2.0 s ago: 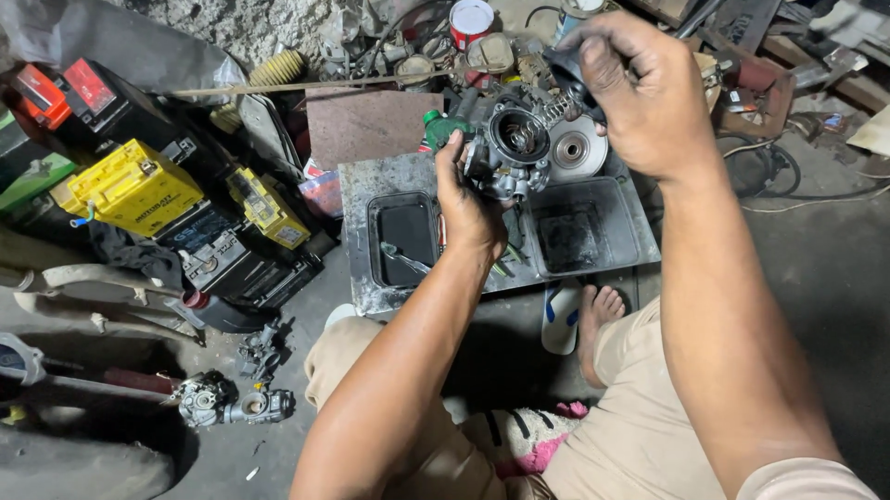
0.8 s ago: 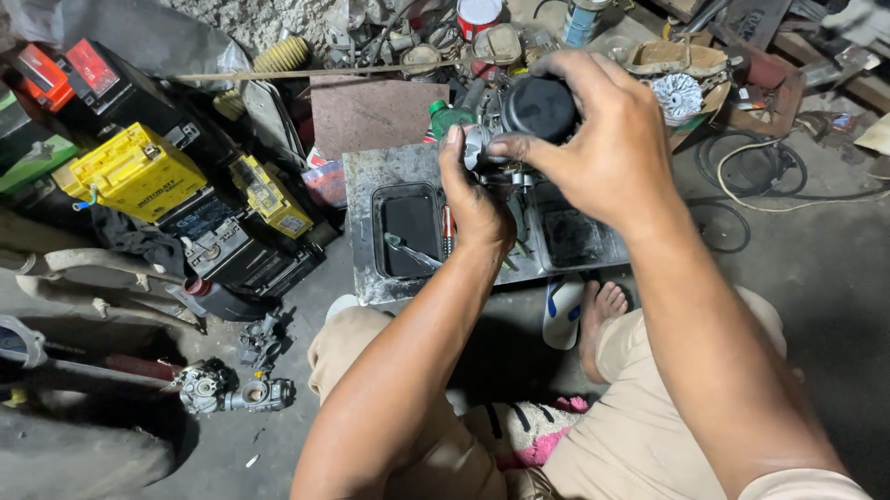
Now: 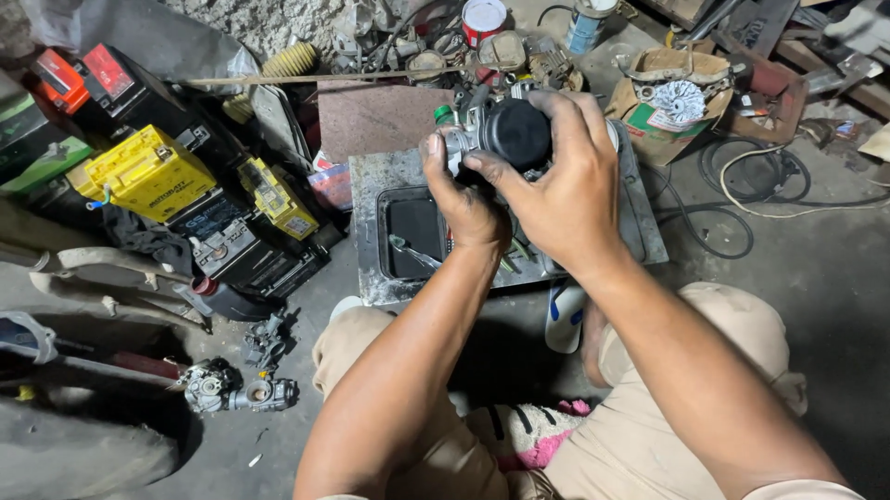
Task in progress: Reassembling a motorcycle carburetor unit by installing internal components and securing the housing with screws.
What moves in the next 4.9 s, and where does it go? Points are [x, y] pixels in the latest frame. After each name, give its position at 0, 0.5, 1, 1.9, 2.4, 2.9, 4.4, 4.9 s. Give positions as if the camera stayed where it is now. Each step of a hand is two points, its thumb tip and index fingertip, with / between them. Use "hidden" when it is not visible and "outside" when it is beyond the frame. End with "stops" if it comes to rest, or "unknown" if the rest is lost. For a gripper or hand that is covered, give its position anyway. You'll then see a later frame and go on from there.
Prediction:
silver carburetor body: [476, 136] [481, 131] [474, 127] [498, 126] [495, 115] [490, 116] [499, 95] [513, 103]
round black carburetor cap: [517, 133] [528, 137] [521, 136] [549, 136] [545, 130] [518, 139] [486, 115] [503, 122]
left hand: [432, 146]/[452, 144] [444, 150]/[442, 121] [435, 153]/[425, 109] [485, 168]/[469, 114] [529, 135]/[458, 99] [531, 144]/[482, 106] [477, 120]/[491, 108] [498, 126]/[505, 113]
right hand: [470, 158]/[531, 102] [484, 167]/[536, 108] [481, 164]/[532, 99] [510, 165]/[549, 102] [520, 135]/[558, 96] [525, 150]/[528, 104] [579, 207]/[593, 207] [550, 222]/[548, 207]

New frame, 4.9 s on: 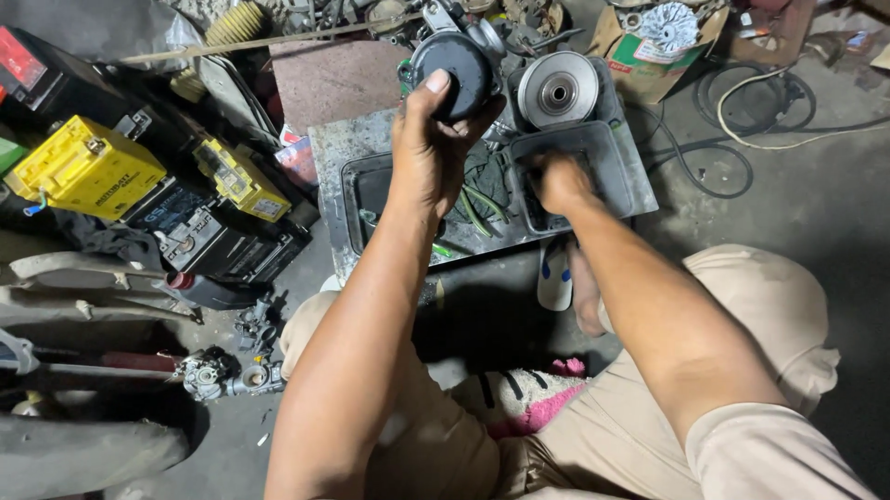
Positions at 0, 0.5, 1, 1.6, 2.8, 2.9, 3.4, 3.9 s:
right hand: [531, 179]/[529, 162] [547, 186]/[535, 163] [531, 198]/[546, 196] [534, 130]/[541, 101] [533, 227]/[547, 219] [544, 212]/[548, 212] [530, 220]/[563, 206] [540, 167]/[553, 180]

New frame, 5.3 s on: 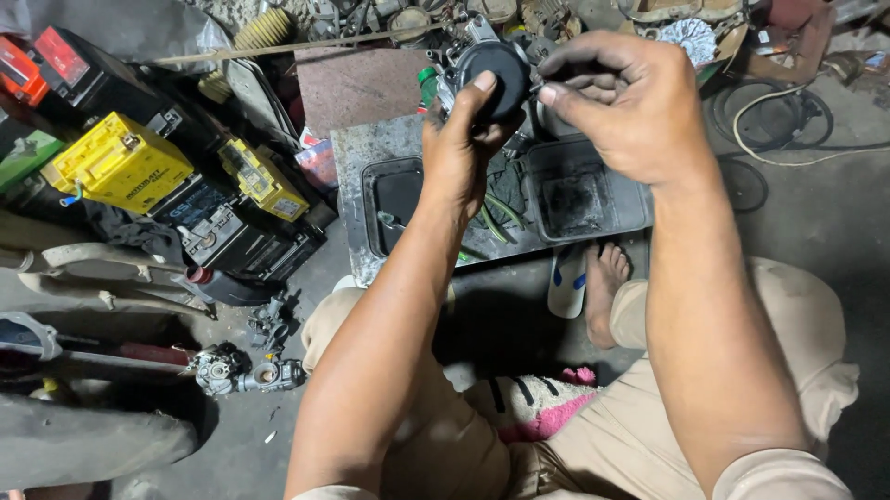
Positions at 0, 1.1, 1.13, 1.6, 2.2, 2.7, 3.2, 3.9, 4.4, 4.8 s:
silver carburetor body: [473, 69] [462, 66] [462, 68] [464, 85] [446, 79] [448, 74] [467, 84] [467, 82] [456, 73] [459, 69]
round black carburetor cap: [492, 81] [486, 78] [486, 79] [491, 79] [472, 72] [477, 69] [511, 85] [514, 89] [510, 82] [512, 81]
small metal screw: hidden hidden hidden hidden hidden hidden [535, 61] [501, 75] [486, 69] hidden
left hand: [486, 82]/[458, 84] [478, 78]/[468, 78] [479, 79]/[462, 81] [486, 79]/[464, 80] [465, 75]/[445, 91] [468, 74]/[435, 89] [516, 88]/[454, 77] [524, 102]/[440, 79] [519, 99]/[407, 75] [518, 89]/[415, 77]
right hand: [543, 96]/[545, 65] [529, 89]/[529, 77] [529, 90]/[530, 78] [529, 102]/[546, 84] [556, 236]/[590, 210] [588, 215]/[588, 221] [535, 72]/[548, 47] [504, 74]/[517, 62] [482, 74]/[505, 61] [491, 70]/[497, 42]

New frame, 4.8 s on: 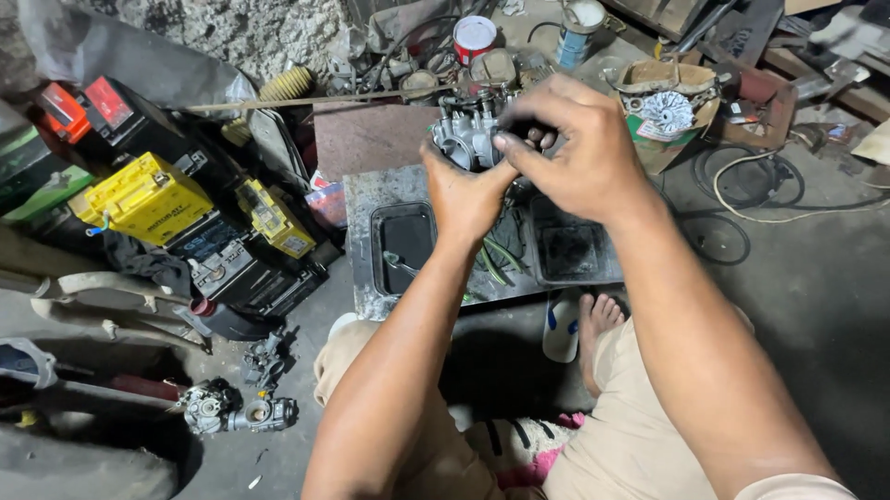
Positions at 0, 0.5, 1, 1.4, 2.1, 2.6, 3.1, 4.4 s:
silver carburetor body: [470, 133] [480, 136] [447, 122] [441, 128] [428, 129] [354, 119] [390, 125] [382, 125]
round black carburetor cap: [516, 144] [524, 143] [487, 125] [480, 135] [463, 129] [394, 116] [439, 126] [426, 134]
screwdriver with stars-and-stripes handle: hidden hidden hidden hidden [472, 237] [553, 139] [538, 152] [523, 151]
left hand: [522, 152]/[429, 137] [531, 145]/[464, 133] [488, 129]/[395, 143] [487, 134]/[431, 139] [472, 127]/[427, 135] [389, 111]/[356, 113] [440, 135]/[338, 139] [436, 152]/[311, 115]
right hand: [500, 137]/[506, 116] [559, 87]/[542, 96] [464, 243]/[481, 236] [442, 261]/[458, 256] [458, 212]/[468, 241] [565, 157]/[582, 125] [547, 172]/[562, 139] [586, 133]/[565, 151]

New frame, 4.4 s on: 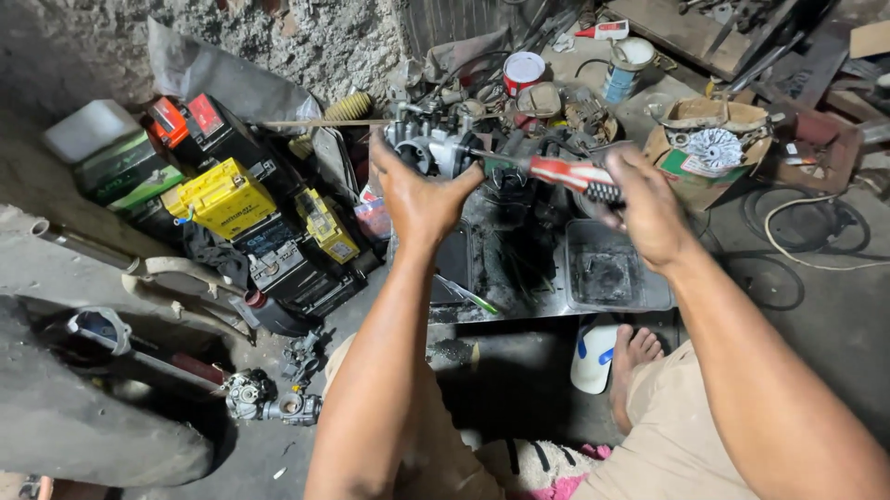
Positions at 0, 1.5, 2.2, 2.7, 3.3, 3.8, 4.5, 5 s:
silver carburetor body: [427, 142] [429, 138] [427, 140] [427, 141] [419, 140] [428, 141] [427, 142] [423, 123]
round black carburetor cap: [466, 151] [469, 148] [465, 150] [467, 151] [459, 150] [468, 150] [467, 152] [444, 133]
screwdriver with stars-and-stripes handle: [553, 171] [556, 160] [551, 166] [551, 156] [547, 158] [551, 166] [550, 170] [588, 149]
left hand: [473, 168]/[367, 130] [476, 163]/[368, 128] [475, 164]/[368, 130] [474, 166]/[367, 134] [469, 162]/[362, 131] [472, 164]/[369, 132] [476, 167]/[367, 128] [439, 131]/[401, 143]
right hand: [614, 157]/[594, 173] [624, 134]/[606, 183] [624, 139]/[592, 192] [602, 147]/[594, 159] [590, 163]/[588, 152] [629, 131]/[595, 202] [598, 161]/[590, 189] [613, 167]/[624, 136]

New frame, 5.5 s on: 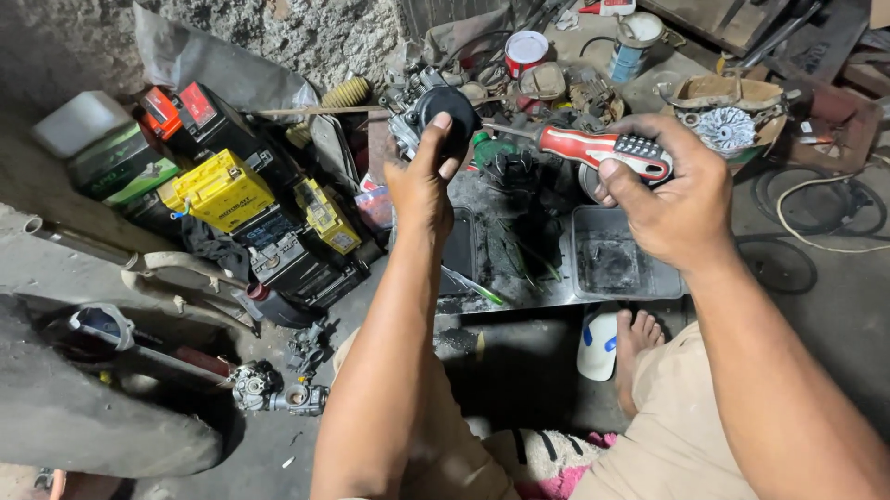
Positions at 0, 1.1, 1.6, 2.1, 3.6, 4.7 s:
silver carburetor body: [421, 111] [413, 113] [409, 108] [403, 114] [402, 119] [417, 114]
round black carburetor cap: [445, 119] [459, 126] [455, 123] [451, 128] [452, 132] [375, 129]
screwdriver with stars-and-stripes handle: [577, 146] [562, 157] [561, 150] [560, 155] [560, 152] [509, 237]
left hand: [441, 120]/[398, 135] [467, 132]/[375, 109] [468, 124]/[363, 101] [461, 136]/[349, 110] [465, 149]/[356, 108] [349, 140]/[425, 108]
right hand: [604, 161]/[615, 135] [621, 144]/[614, 165] [602, 152]/[606, 155] [655, 129]/[598, 180] [611, 142]/[602, 166] [531, 255]/[537, 249]

